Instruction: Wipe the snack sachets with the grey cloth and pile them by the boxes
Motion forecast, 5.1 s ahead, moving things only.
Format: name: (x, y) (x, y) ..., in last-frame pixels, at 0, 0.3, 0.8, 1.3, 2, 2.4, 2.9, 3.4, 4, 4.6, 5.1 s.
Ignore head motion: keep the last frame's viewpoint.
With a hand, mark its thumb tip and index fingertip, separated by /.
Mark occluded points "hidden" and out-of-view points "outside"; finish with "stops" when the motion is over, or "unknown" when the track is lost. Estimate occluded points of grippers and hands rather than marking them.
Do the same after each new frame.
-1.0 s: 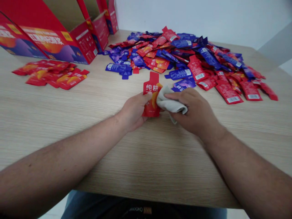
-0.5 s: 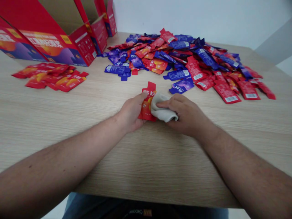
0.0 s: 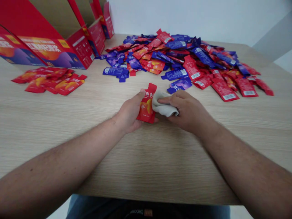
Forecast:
red snack sachet: (149, 106) (148, 106) (148, 107) (149, 107) (151, 109) (151, 109) (151, 109) (148, 108) (150, 107) (154, 111) (156, 111)
grey cloth: (163, 105) (162, 107) (161, 113) (164, 104) (165, 100) (164, 100) (151, 120) (158, 112) (155, 116) (165, 101) (173, 97)
left hand: (144, 91)/(159, 95) (144, 91)/(160, 95) (144, 90)/(161, 94) (145, 91)/(161, 96) (147, 90)/(164, 101) (146, 90)/(163, 100) (145, 86)/(164, 101) (141, 88)/(164, 97) (144, 87)/(163, 97) (152, 90)/(163, 103) (153, 94)/(165, 104)
right hand: (163, 115)/(156, 104) (164, 117)/(155, 105) (163, 121)/(154, 111) (163, 115)/(157, 103) (162, 112)/(157, 98) (160, 114)/(156, 99) (152, 126)/(145, 113) (157, 123)/(149, 111) (158, 122)/(149, 110) (165, 108)/(159, 97) (170, 101)/(165, 91)

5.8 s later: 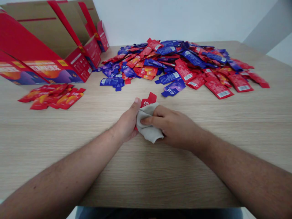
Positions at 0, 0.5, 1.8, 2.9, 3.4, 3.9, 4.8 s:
red snack sachet: (146, 113) (145, 114) (146, 112) (148, 122) stops
grey cloth: (149, 123) (157, 115) (169, 99) (152, 119) (155, 109) (154, 116) (154, 119)
left hand: (140, 95)/(158, 105) (138, 95)/(158, 103) (143, 102)/(151, 102) (139, 100)/(159, 105) stops
right hand: (152, 128)/(143, 117) (159, 125)/(148, 117) (164, 106)/(158, 93) (154, 123)/(145, 111) (155, 120)/(147, 108) (155, 121)/(146, 110) (154, 125)/(145, 113)

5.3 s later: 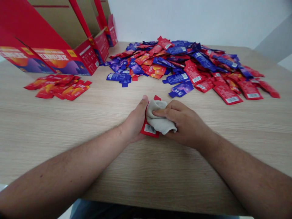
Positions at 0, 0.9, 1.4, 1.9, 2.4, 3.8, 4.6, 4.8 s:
red snack sachet: (152, 119) (153, 115) (151, 111) (149, 110) (148, 110) (151, 110) stops
grey cloth: (160, 117) (160, 118) (158, 111) (157, 114) (157, 114) (160, 115) (157, 119) (155, 126)
left hand: (147, 97)/(168, 108) (150, 99)/(160, 105) (151, 102)/(160, 100) (147, 99)/(156, 103) (144, 99)/(157, 100) (144, 94)/(158, 104) (145, 93)/(159, 104) (145, 92)/(162, 104)
right hand: (159, 130)/(151, 118) (159, 127)/(152, 113) (155, 124)/(152, 107) (154, 128)/(149, 111) (155, 126)/(150, 110) (158, 129)/(150, 115) (156, 130)/(148, 117) (156, 133)/(147, 120)

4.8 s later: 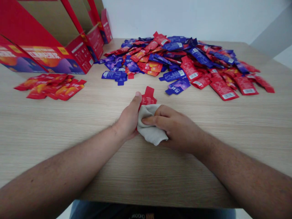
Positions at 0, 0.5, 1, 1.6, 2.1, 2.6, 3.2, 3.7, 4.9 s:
red snack sachet: (147, 109) (147, 111) (147, 114) (144, 112) (143, 110) (148, 117) (148, 117) (147, 115) (146, 113)
grey cloth: (151, 125) (159, 106) (153, 118) (155, 117) (157, 115) (160, 106) (159, 106) (156, 112) (152, 119)
left hand: (140, 90)/(158, 102) (141, 92)/(159, 101) (142, 95)/(160, 104) (140, 95)/(157, 103) (139, 93)/(156, 102) (147, 96)/(158, 111) (147, 96)/(159, 111) (141, 95)/(162, 106) (140, 94)/(161, 105)
right hand: (152, 131)/(143, 118) (156, 120)/(150, 106) (156, 124)/(147, 110) (156, 124)/(148, 112) (158, 130)/(148, 121) (162, 115)/(154, 102) (161, 115)/(154, 102) (156, 125)/(148, 112) (156, 128)/(147, 115)

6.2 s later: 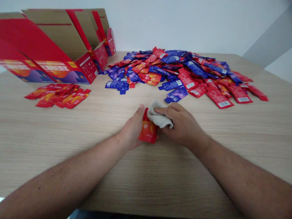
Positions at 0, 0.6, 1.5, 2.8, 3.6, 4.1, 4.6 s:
grey cloth: (159, 116) (161, 113) (157, 119) (155, 128) (158, 129) (162, 114) (157, 136)
left hand: (143, 106)/(160, 112) (145, 107)/(161, 117) (143, 106)/(160, 112) (143, 105)/(162, 113) (143, 103)/(161, 112) (146, 104)/(163, 118) (141, 103)/(163, 114)
right hand: (157, 129)/(150, 115) (159, 126)/(152, 113) (157, 132)/(149, 119) (157, 133)/(149, 120) (161, 138)/(151, 131) (160, 125)/(153, 114) (159, 146)/(148, 138)

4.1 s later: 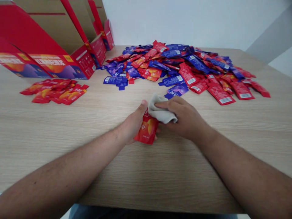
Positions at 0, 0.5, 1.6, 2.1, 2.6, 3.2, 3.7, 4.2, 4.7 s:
red snack sachet: (148, 125) (147, 123) (145, 123) (148, 126) (147, 126) (146, 125) (147, 127) (144, 122) (151, 117)
grey cloth: (161, 110) (156, 132) (152, 133) (161, 109) (161, 125) (157, 135) (157, 116) (169, 104) (180, 97)
left hand: (146, 100)/(163, 114) (140, 99)/(163, 110) (143, 99)/(164, 113) (145, 100)/(162, 116) (146, 101)/(165, 116) (147, 101)/(165, 115) (145, 101)/(163, 114) (138, 99)/(157, 108) (155, 110)/(154, 109)
right hand: (160, 122)/(152, 110) (158, 143)/(147, 135) (154, 143)/(142, 134) (162, 119)/(154, 106) (163, 135)/(152, 126) (161, 145)/(147, 139) (157, 128)/(149, 115) (167, 111)/(161, 100) (173, 99)/(171, 93)

